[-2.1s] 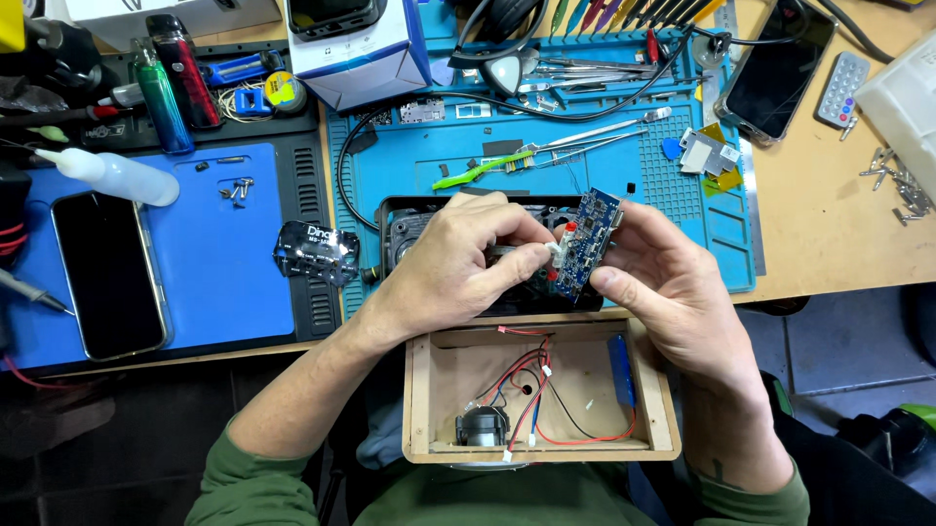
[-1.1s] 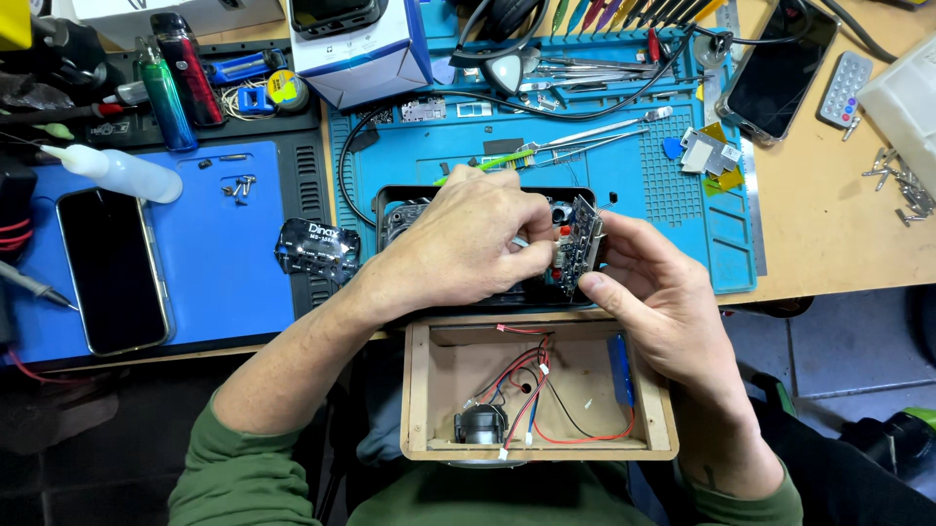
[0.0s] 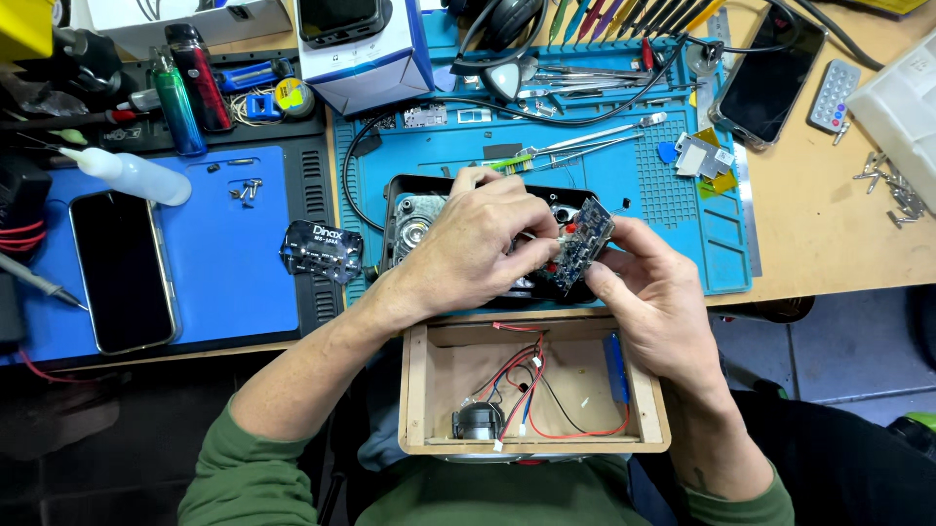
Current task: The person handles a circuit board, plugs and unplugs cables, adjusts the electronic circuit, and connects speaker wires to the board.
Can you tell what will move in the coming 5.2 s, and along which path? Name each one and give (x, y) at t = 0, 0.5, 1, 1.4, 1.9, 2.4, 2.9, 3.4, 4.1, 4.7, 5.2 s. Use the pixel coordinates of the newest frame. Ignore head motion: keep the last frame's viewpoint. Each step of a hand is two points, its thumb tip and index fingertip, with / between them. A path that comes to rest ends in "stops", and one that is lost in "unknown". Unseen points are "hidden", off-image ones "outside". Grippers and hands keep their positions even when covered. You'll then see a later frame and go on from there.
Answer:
blue circuit board: (582, 245) (581, 250) (541, 241) (503, 250) (503, 247) (504, 245) (508, 246) (508, 247) (551, 233) (564, 222) (566, 220)
left hand: (556, 244)/(544, 250) (556, 243)/(546, 247) (541, 229)/(542, 230) (525, 223)/(525, 240) (532, 232)/(528, 242) (533, 229)/(528, 242) (535, 231)/(531, 241) (535, 233)/(532, 242) (534, 228)/(514, 241) (493, 239)/(486, 233) (496, 322)/(478, 337)
right hand: (584, 265)/(583, 225) (591, 266)/(574, 236) (579, 277)/(593, 192) (554, 294)/(541, 264) (573, 275)/(564, 258) (573, 277)/(561, 263) (574, 279)/(563, 268) (566, 285)/(557, 269) (560, 290)/(563, 240) (577, 263)/(567, 221) (578, 259)/(561, 218)

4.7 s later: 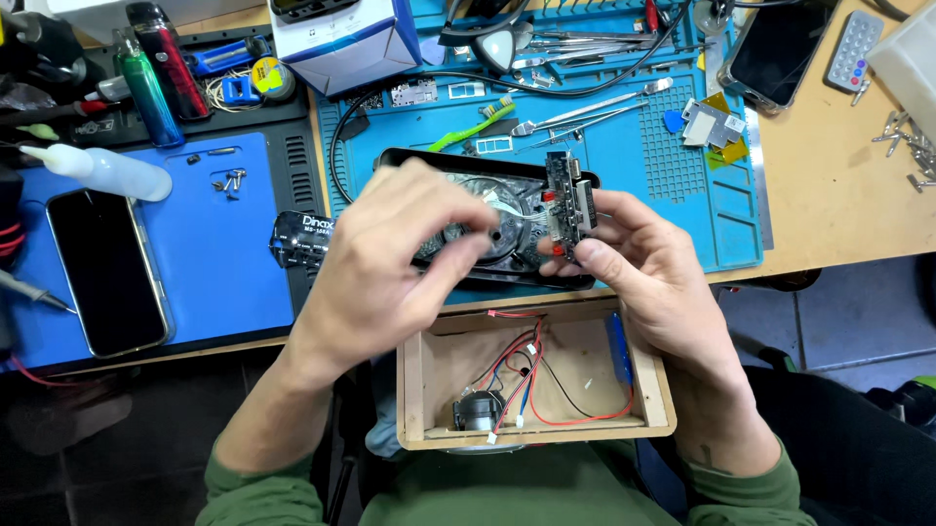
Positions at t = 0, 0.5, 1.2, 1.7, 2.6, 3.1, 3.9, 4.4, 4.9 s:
blue circuit board: (567, 205) (570, 202) (566, 207) (563, 207) (565, 208) (564, 210) (558, 238) (544, 263) (542, 264)
red and black wire with red plug: (543, 377) (538, 377) (543, 379) (566, 366) (570, 345) (532, 351) (541, 336) (544, 352) (542, 353)
left hand: (492, 228)/(484, 221) (499, 314)/(480, 329) (500, 298)/(484, 314) (535, 335)/(519, 321) (544, 244)/(517, 224) (525, 256)/(551, 239) (530, 224)/(523, 219) (522, 233)/(525, 236) (520, 232)/(523, 237)
right hand: (582, 248)/(571, 203) (583, 243)/(564, 199) (580, 247)/(562, 204) (581, 250)/(562, 214) (580, 253)/(559, 214) (582, 250)/(560, 219) (569, 270)/(562, 216) (577, 273)/(566, 233) (575, 274)/(566, 235)

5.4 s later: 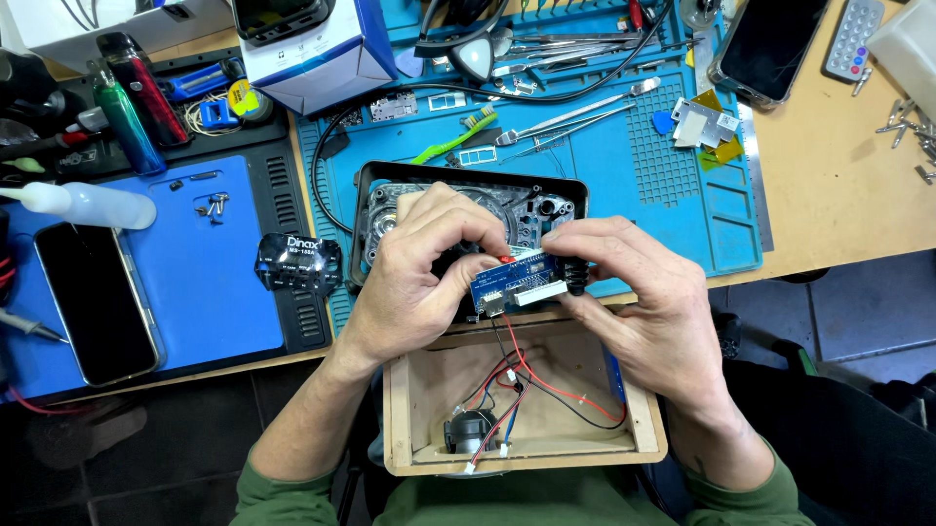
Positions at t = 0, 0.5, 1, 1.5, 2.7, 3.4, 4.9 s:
blue circuit board: (524, 282) (539, 246) (547, 223) (543, 208) (549, 225) stops
black plastic speaker panel: (469, 231) (469, 231) (469, 231) (456, 219) (463, 213) stops
red and black wire with red plug: (528, 371) (516, 368) (512, 390) (519, 373) (524, 370) (521, 377) (520, 393)
left hand: (498, 252)/(501, 259) (464, 250)/(461, 250) (522, 283)/(527, 295) (517, 254)/(530, 251) (521, 250)/(521, 255) (525, 257)/(523, 262) (523, 270)/(528, 260)
right hand: (557, 290)/(545, 248) (547, 285)/(549, 241) (570, 264)/(555, 236) (566, 244)/(542, 224) (546, 278)/(538, 241) (554, 273)/(545, 236) (562, 271)/(552, 236)

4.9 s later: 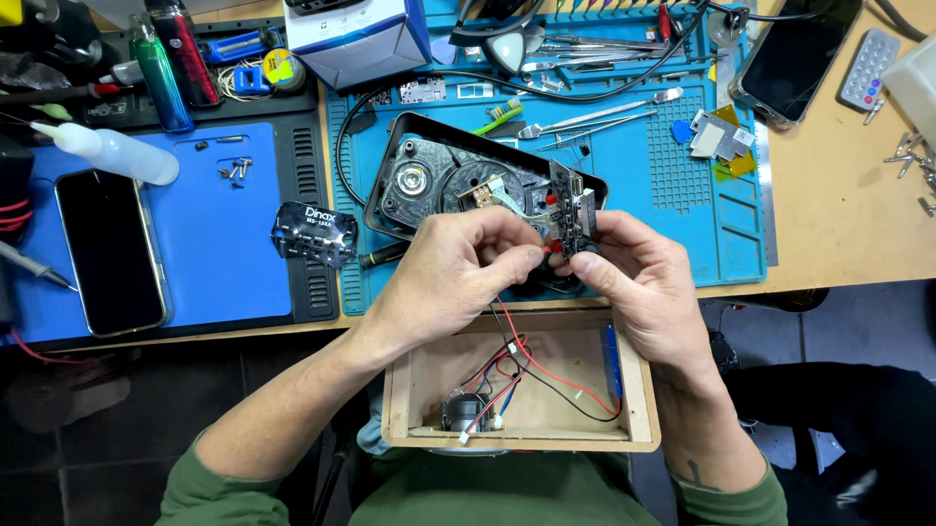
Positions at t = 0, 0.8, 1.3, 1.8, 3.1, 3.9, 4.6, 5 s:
blue circuit board: (570, 212) (571, 211) (570, 211) (569, 212) (512, 241) (507, 265) (511, 251) (525, 211)
red and black wire with red plug: (529, 359) (538, 356) (538, 356) (536, 355) (568, 346) stops
left hand: (536, 251)/(542, 243) (537, 246)/(540, 242) (542, 244)/(544, 240) (541, 243)/(543, 242) (458, 296)/(462, 276) (449, 293)/(454, 281) (459, 271)/(462, 271) (490, 223)/(479, 171)
right hand: (573, 258)/(565, 224) (571, 257)/(566, 224) (565, 257)/(563, 223) (560, 259)/(556, 224) (535, 265)/(544, 213) (553, 285)/(539, 245) (561, 276)/(543, 239) (575, 238)/(548, 222)

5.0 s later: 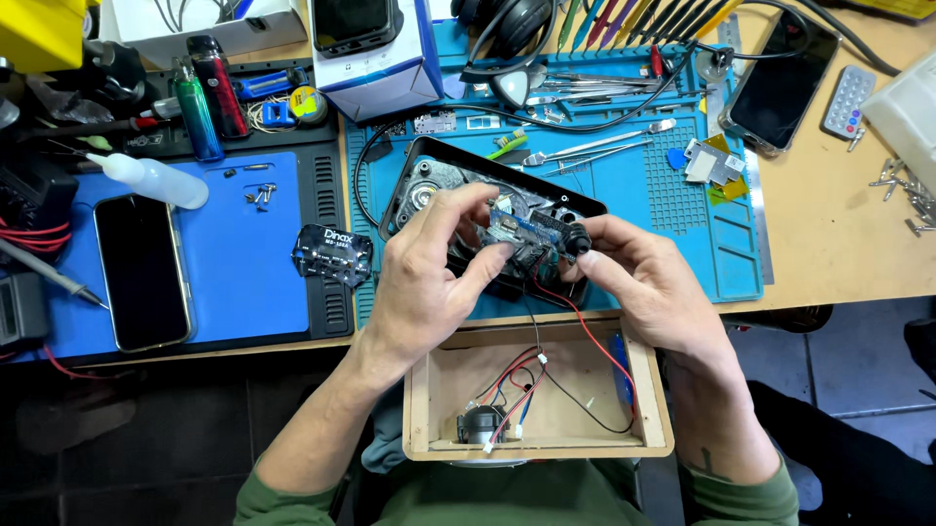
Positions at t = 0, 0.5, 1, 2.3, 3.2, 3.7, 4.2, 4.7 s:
blue circuit board: (535, 232) (557, 232) (566, 229) (535, 233) stops
black charging cable: (491, 110) (491, 110) (482, 113) (461, 138) (462, 134) (458, 135) stops
left hand: (504, 244)/(494, 196) (392, 220)/(393, 217) (369, 255)/(377, 250) (509, 257)/(504, 255) (512, 254)/(514, 257) (513, 256)/(515, 261) stops
right hand: (583, 258)/(556, 244) (588, 259)/(570, 245) (600, 250)/(581, 234) (562, 281)/(575, 249) (560, 273)/(558, 228) (562, 276)/(561, 236) (559, 281)/(558, 234) (554, 279)/(560, 238)

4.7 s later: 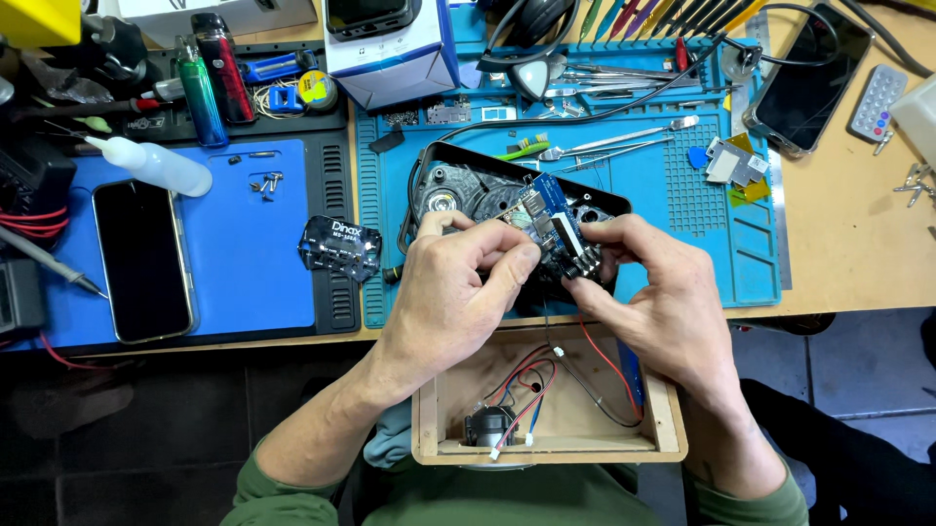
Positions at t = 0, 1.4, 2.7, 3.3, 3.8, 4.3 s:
blue circuit board: (551, 228) (548, 235) (554, 222) (569, 218) (590, 213) (593, 212)
left hand: (531, 248)/(528, 265) (533, 213)/(546, 185) (528, 214)/(534, 181) (524, 201)/(535, 166) (531, 250)/(517, 242) (538, 243)/(527, 236)
right hand: (572, 280)/(581, 237) (554, 281)/(547, 219) (571, 266)/(555, 199) (568, 272)/(565, 211) (583, 262)/(583, 229) (585, 261)/(580, 224)

